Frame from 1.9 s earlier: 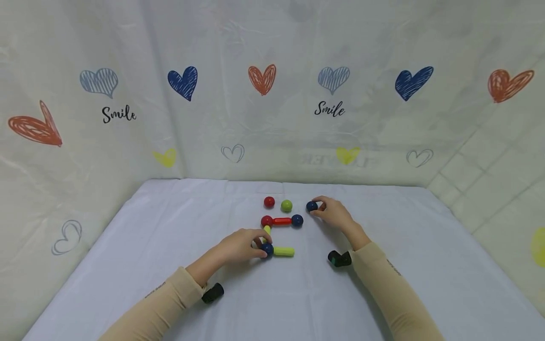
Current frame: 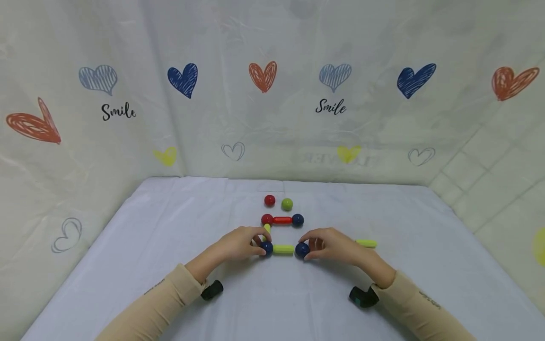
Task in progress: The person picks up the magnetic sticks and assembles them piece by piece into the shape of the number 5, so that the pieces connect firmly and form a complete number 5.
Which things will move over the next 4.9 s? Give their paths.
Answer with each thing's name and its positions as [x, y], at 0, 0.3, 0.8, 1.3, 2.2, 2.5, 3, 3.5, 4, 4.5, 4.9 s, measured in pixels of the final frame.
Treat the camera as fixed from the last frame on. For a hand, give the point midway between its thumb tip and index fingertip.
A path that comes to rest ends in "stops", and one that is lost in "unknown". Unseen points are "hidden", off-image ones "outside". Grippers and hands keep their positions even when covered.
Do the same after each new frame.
yellow-green magnetic stick: [366, 243] [366, 243] [366, 243] [366, 243] [366, 243] [366, 243] [366, 244] [360, 239] [322, 253] [311, 261] [306, 263]
right hand: [310, 252] [308, 253] [308, 253] [307, 249] [359, 240] [366, 244] [370, 247] [364, 242] [327, 252] [316, 254] [314, 254]

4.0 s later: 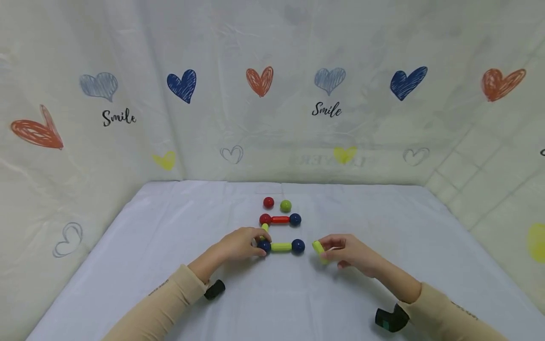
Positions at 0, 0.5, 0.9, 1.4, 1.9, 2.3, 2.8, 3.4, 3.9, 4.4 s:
yellow-green magnetic stick: [320, 252] [310, 260] [305, 263] [302, 262] stops
left hand: [276, 251] [275, 251] [275, 251] [275, 251] [276, 250] [275, 250] [273, 231] [274, 201] stops
right hand: [325, 252] [315, 254] [313, 254] [312, 251] [312, 251] [308, 252] stops

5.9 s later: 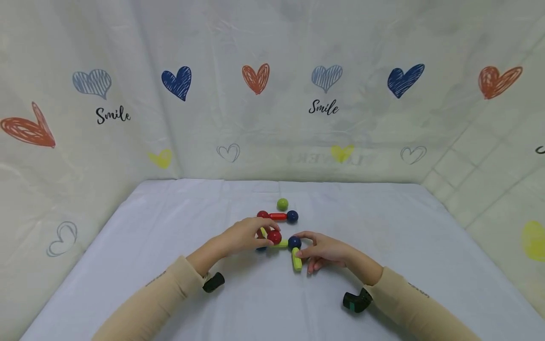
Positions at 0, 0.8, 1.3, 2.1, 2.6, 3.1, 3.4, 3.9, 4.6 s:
red magnetic ball: [274, 237] [290, 282] [295, 284] [297, 278] stops
left hand: [283, 240] [299, 287] [304, 289] [307, 281] [305, 277] [273, 249] [244, 246] [225, 259] [234, 256]

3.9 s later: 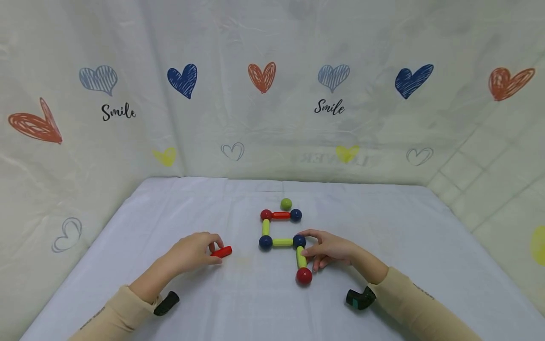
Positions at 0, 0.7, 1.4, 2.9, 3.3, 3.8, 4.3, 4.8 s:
red magnetic stick: [221, 253] [232, 250] [264, 264] [286, 279] [286, 279] [286, 279] [286, 273] [286, 273]
left hand: [228, 259] [238, 256] [270, 267] [293, 283] [293, 284] [293, 283] [294, 272] [287, 208]
right hand: [307, 246] [307, 246] [307, 246] [307, 247] [308, 247] [312, 270] [309, 278] [310, 278]

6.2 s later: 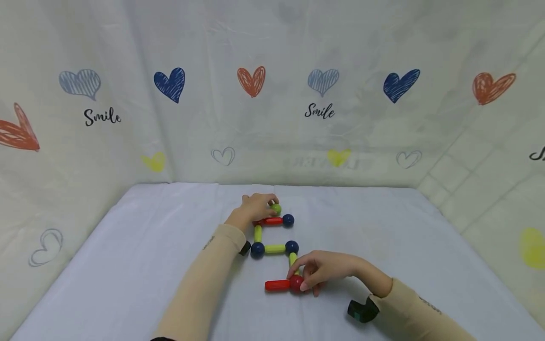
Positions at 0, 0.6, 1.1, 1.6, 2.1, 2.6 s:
green magnetic ball: [276, 208] [257, 204] [248, 238] [252, 268] [254, 277] [256, 279]
left hand: [285, 210] [267, 205] [256, 240] [260, 269] [263, 277] [264, 280]

